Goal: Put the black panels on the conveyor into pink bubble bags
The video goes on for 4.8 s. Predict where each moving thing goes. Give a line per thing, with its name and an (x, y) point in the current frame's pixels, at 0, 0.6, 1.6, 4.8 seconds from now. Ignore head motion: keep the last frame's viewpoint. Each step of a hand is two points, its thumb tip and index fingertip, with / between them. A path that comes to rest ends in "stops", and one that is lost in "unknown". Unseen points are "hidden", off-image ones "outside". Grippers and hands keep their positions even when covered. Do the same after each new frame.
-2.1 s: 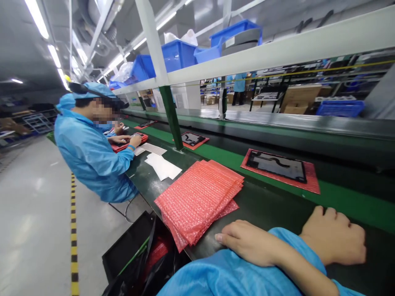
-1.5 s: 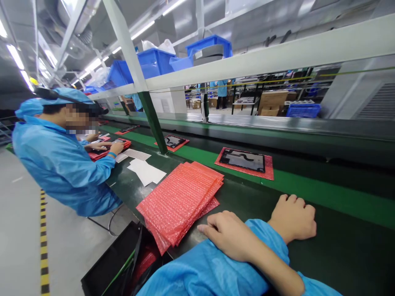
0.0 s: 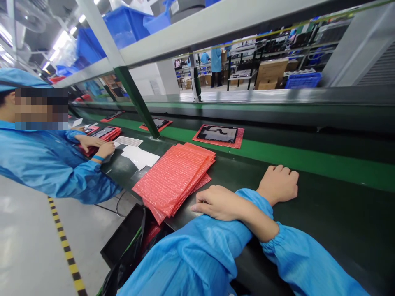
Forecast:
pink bubble bag: (173, 178) (173, 178) (172, 179) (261, 155)
left hand: (295, 182)/(291, 179) (294, 181)/(291, 180) (291, 172)/(297, 172) unknown
right hand: (191, 208)/(205, 212) (190, 204)/(203, 210) (206, 152)/(211, 157) (286, 159)/(288, 166)

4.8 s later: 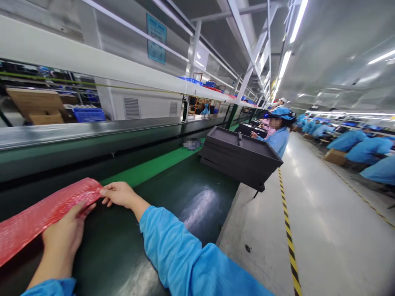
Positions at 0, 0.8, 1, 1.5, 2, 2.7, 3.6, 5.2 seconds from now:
pink bubble bag: (46, 215) (34, 215) (31, 215) (50, 197) (56, 192) (59, 194) (59, 199) (88, 183)
black panel: (192, 144) (192, 144) (192, 144) (192, 144) (192, 144) (192, 144) (192, 144) (167, 152)
right hand: (89, 192)/(98, 195) (91, 190)/(100, 188) (90, 190)/(100, 189) (98, 181)/(108, 181) (106, 178)/(110, 179) (112, 180)/(110, 183) (113, 179)/(113, 184) (139, 156)/(150, 154)

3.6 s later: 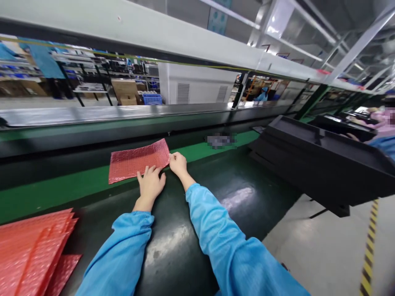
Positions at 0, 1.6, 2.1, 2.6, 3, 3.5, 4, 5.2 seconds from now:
pink bubble bag: (139, 160) (162, 155) (162, 154) (161, 153) (161, 154) (161, 153) (160, 155) (143, 157)
black panel: (220, 141) (209, 141) (212, 141) (216, 141) (220, 142) (171, 128) (152, 147) (141, 156)
right hand: (169, 155)/(169, 159) (189, 140)/(198, 139) unknown

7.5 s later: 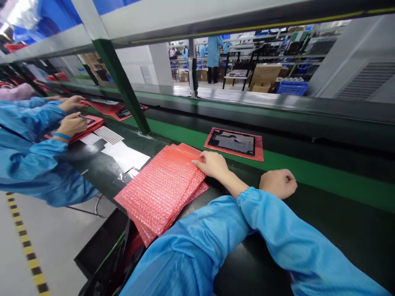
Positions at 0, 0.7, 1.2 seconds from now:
pink bubble bag: (162, 185) (218, 166) (257, 160)
right hand: (195, 162)/(200, 160) (248, 144)/(250, 148) (297, 153)/(299, 151)

